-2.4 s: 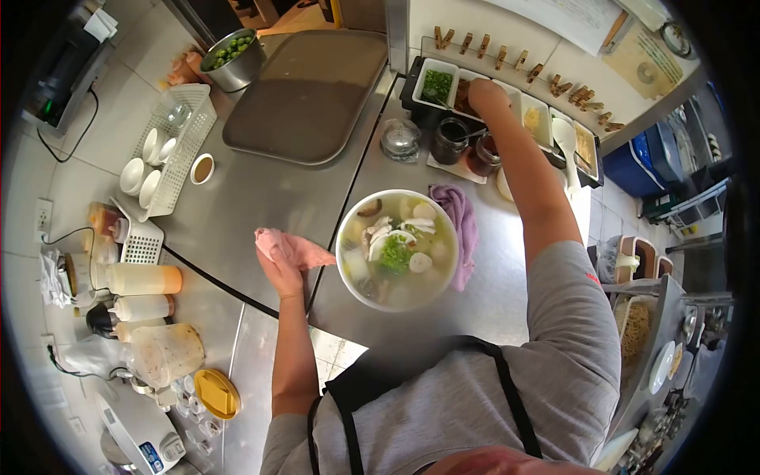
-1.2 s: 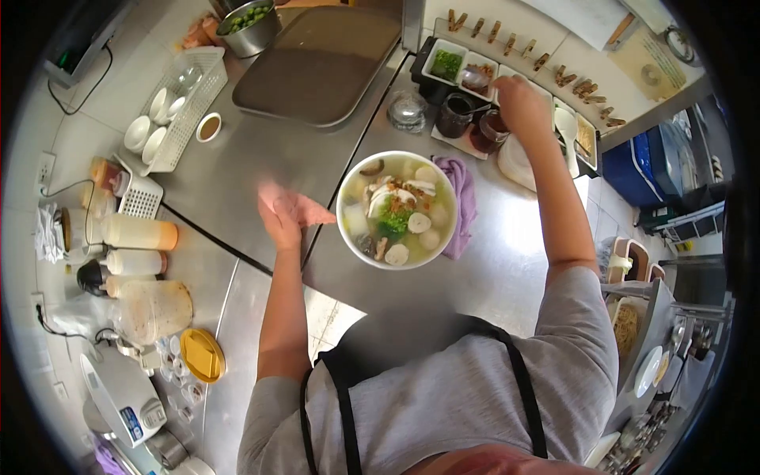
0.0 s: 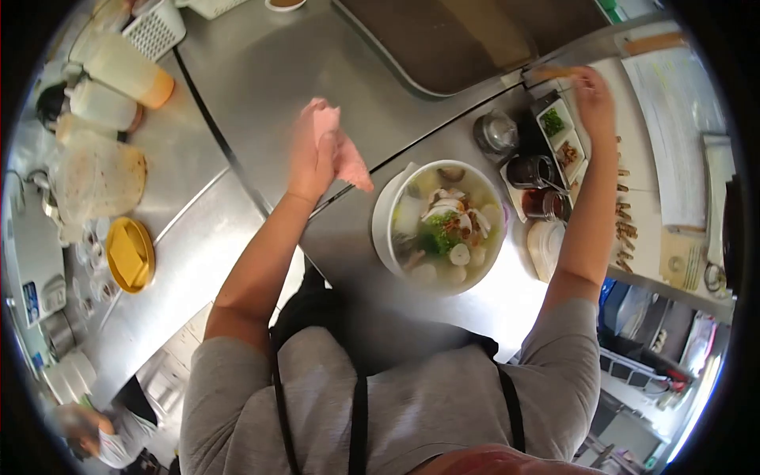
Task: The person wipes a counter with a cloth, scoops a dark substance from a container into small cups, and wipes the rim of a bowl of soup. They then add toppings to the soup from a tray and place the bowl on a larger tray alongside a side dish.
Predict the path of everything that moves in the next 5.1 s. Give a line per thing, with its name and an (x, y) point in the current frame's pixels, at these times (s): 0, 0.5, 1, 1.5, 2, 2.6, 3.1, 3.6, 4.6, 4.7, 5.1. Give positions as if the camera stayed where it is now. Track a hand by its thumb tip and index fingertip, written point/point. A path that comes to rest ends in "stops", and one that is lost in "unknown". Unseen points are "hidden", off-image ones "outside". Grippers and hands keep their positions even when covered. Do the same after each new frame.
white bowl of fish ball soup with saucer: (443, 228) (443, 228) (443, 228) (443, 228) (444, 228) (451, 172) (453, 44) (443, 17) stops
pink cloth: (338, 145) (337, 142) (342, 149) (320, 186) (309, 181) stops
wooden clothespin: (551, 74) (398, 162) (400, 157) (400, 157) (402, 156) (426, 86) outside hidden hidden hidden hidden
left hand: (330, 133)/(322, 105) (323, 133)/(315, 106) (322, 143)/(319, 115) (353, 223)/(321, 191) (401, 248)/(399, 244) (395, 169)/(391, 170) (405, 16)/(406, 40) outside/(405, 12) unknown
right hand: (572, 80)/(572, 73) (401, 147)/(400, 143) (507, 276)/(492, 274) (495, 270)/(488, 256) (500, 195)/(478, 195) (518, 162)/(494, 156) (513, 54)/(494, 50) (491, 31)/(476, 33) (401, 132)/(401, 130) (399, 133)/(399, 130) (395, 134)/(395, 132)

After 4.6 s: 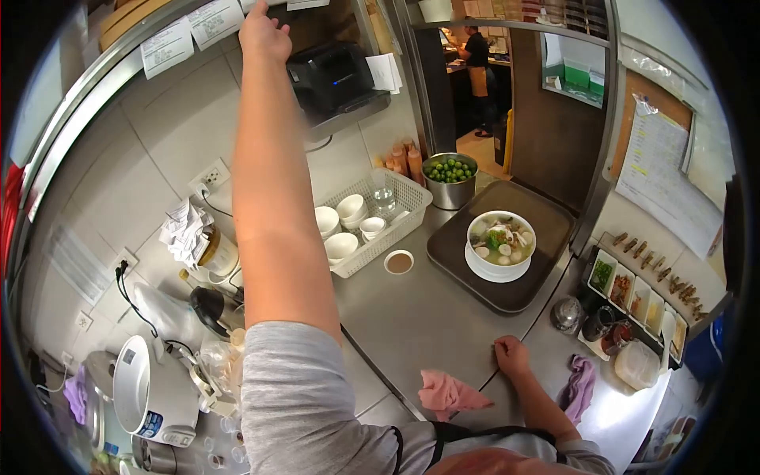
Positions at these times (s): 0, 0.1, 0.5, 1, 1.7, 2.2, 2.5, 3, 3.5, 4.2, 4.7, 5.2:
pink cloth: (449, 393) (449, 393) (449, 393) (449, 393) (449, 393) (464, 396) (460, 394) (399, 450) outside outside outside outside
purple cloth: (579, 386) (579, 386) (579, 386) (579, 386) (580, 391) (550, 385) (550, 385) (550, 385) (550, 385) (550, 385) (550, 385) (549, 361)
paper order ticket: (264, 5) (263, 5) (244, 112) (187, 214) hidden hidden hidden hidden hidden hidden hidden hidden
white rice paddle: (667, 335) (667, 335) (667, 335) (667, 335) (667, 335) (667, 335) (672, 324) (683, 287) (315, 413) (139, 454) hidden hidden
left hand: (260, 3)/(260, 6) (257, 3)/(260, 2) (223, 119)/(215, 119) (168, 209)/(165, 212) (238, 210)/(223, 201) (452, 401)/(459, 379) (451, 397)/(455, 387) (369, 449)/(385, 448) outside outside outside outside
right hand: (499, 345)/(499, 343) (498, 345)/(498, 344) (495, 347)/(496, 345) (490, 352)/(495, 349) (544, 372)/(549, 362) (592, 361)/(593, 354) (661, 346)/(666, 342) (673, 327)/(680, 314) (378, 471)/(367, 441) (145, 453)/(139, 447) outside/(217, 470) (539, 385)/(549, 371)

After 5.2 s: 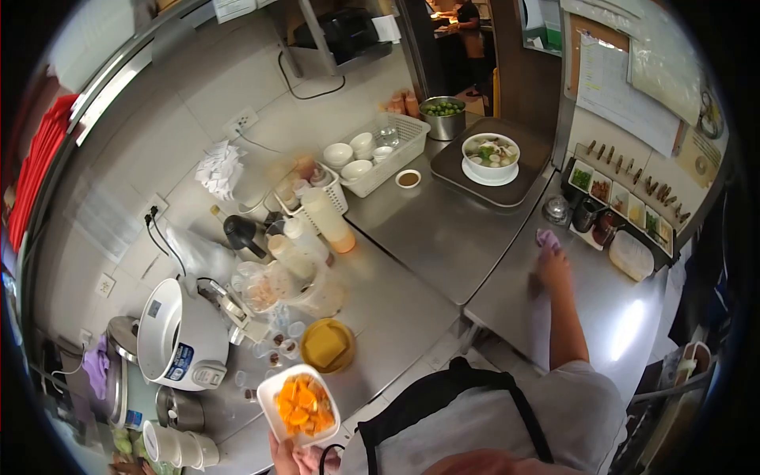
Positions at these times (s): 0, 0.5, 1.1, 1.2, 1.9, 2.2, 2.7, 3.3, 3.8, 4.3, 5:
pink cloth: (311, 458) (465, 305) (467, 277) (463, 277) (476, 243) (464, 270) (464, 274) (474, 268) (468, 258) (467, 262) (477, 253)
purple cloth: (547, 242) (501, 292) (529, 239) (528, 227) (517, 245) (517, 245) (517, 245) (476, 250) (481, 254) (498, 255) (501, 264)
square white dish of orange food: (299, 406) (497, 234) (502, 212) (498, 213) (504, 177) (524, 119) (528, 144) (529, 150) stops
left hand: (283, 440)/(283, 429) (453, 281)/(445, 268) (467, 242)/(467, 233) (463, 243)/(464, 235) (472, 204)/(470, 200) (453, 244)/(451, 238) (452, 251)/(452, 245) (458, 244)/(455, 244) (333, 366)/(326, 363) (293, 386)/(274, 388) (286, 395)/(266, 388)
right hand: (543, 260)/(549, 248) (521, 260)/(515, 250) (533, 210)/(527, 205) (526, 213)/(525, 207) (525, 198)/(520, 199) (535, 136)/(529, 137) (531, 155)/(529, 156) (466, 275)/(465, 247) (468, 257)/(469, 242) (448, 260)/(454, 247) (291, 356)/(293, 354)

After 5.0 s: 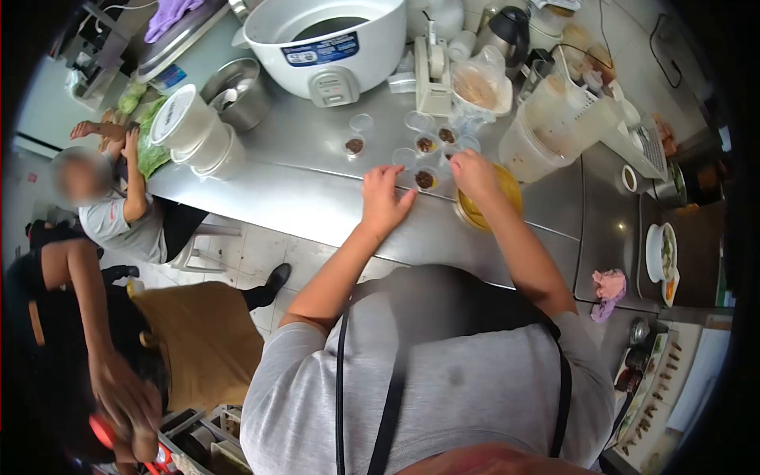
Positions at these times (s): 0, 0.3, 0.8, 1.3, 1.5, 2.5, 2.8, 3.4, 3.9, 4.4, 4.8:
empty clear cup with hinged lid: (457, 152) (440, 166) (450, 184) (415, 205) (484, 246) (511, 241) stops
large translucent plastic container: (541, 137) (541, 137) (541, 137) (541, 137) (541, 143) (563, 185) (567, 185) (564, 180) (566, 182) (572, 195) (576, 197)
metal spoon: hidden hidden hidden hidden hidden (573, 214) (565, 206) (574, 168) (559, 189) (572, 180) (566, 186)
left hand: (413, 193)/(402, 166) (449, 189)/(433, 153) (452, 203)/(442, 170) (427, 221)/(414, 193) (479, 256)/(489, 227) (540, 194)/(533, 185) (548, 197)/(540, 186) (544, 188)/(536, 180) (545, 190)/(538, 180) (550, 197)/(545, 185) (556, 201)/(550, 188)
right hand: (454, 165)/(457, 165) (460, 175)/(460, 174) (481, 188)/(483, 187) (491, 137)/(494, 135) (576, 128)/(583, 130) (590, 207)/(603, 200) (567, 221)/(571, 217) (579, 196)/(575, 192) (574, 202)/(571, 197) (578, 203)/(577, 195) (579, 213)/(579, 206)

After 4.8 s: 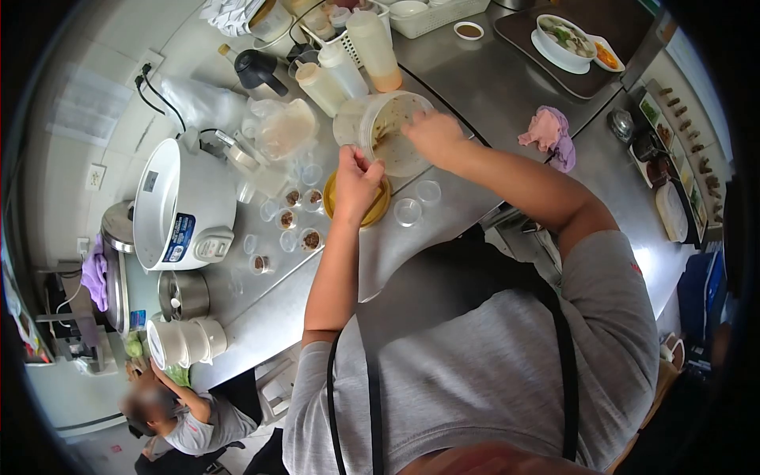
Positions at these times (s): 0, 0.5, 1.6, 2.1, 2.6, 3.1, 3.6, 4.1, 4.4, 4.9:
large translucent plastic container: (394, 133) (395, 130) (368, 126) (368, 126) (368, 131) (374, 122) stops
round yellow lid: (359, 198) (359, 198) (333, 201) (347, 68) (356, 99) (364, 98) stops
metal spoon: (388, 131) (389, 139) (372, 101) (372, 101) hidden hidden hidden hidden hidden hidden
white bowl of orange broth with saucer: hidden hidden (257, 324) (257, 324) (257, 324) (257, 324) (258, 321) (260, 319) (262, 318) (282, 283)
left hand: (381, 161)/(366, 159) (376, 155)/(365, 155) (355, 213)/(351, 214) (348, 222)/(326, 206) (379, 308)/(389, 301) (237, 372)/(239, 366) (245, 357)/(252, 345) (252, 354)/(256, 347) (253, 354)/(255, 346) (257, 323)/(254, 307)
right hand: (419, 135)/(416, 129) (413, 136)/(406, 129) (386, 164)/(388, 167) (366, 109)/(357, 88) (365, 132)/(349, 115) (267, 286)/(267, 279) (250, 284)/(255, 278) (254, 290)/(255, 285) (259, 288)/(259, 283) (303, 251)/(300, 241)

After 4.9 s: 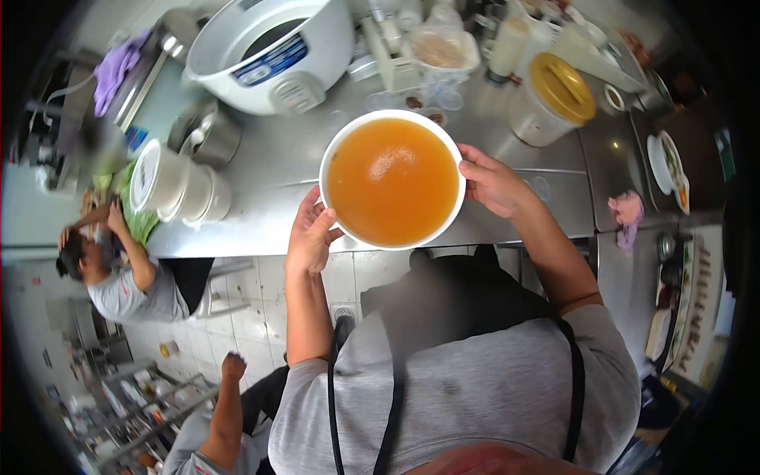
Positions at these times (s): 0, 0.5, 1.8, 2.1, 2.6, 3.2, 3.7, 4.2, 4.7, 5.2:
white bowl of orange broth with saucer: (392, 179) (570, 200) (652, 285) stops
metal tongs: hidden hidden (685, 348) (681, 352) (674, 359) (662, 296) (659, 293) (661, 295) (655, 415) (674, 371)
left hand: (333, 208)/(322, 188) (533, 188)/(524, 166) (654, 264)/(648, 252) (646, 243)/(639, 229) (641, 227)/(634, 229) stops
right hand: (459, 163)/(445, 151) (616, 226)/(606, 208) (660, 313)/(656, 305) (678, 340)/(679, 341) (670, 367)/(672, 365) (658, 313)/(652, 313) (658, 310)/(652, 310) (662, 311)/(653, 313) (647, 428)/(646, 419) (666, 380)/(663, 384)

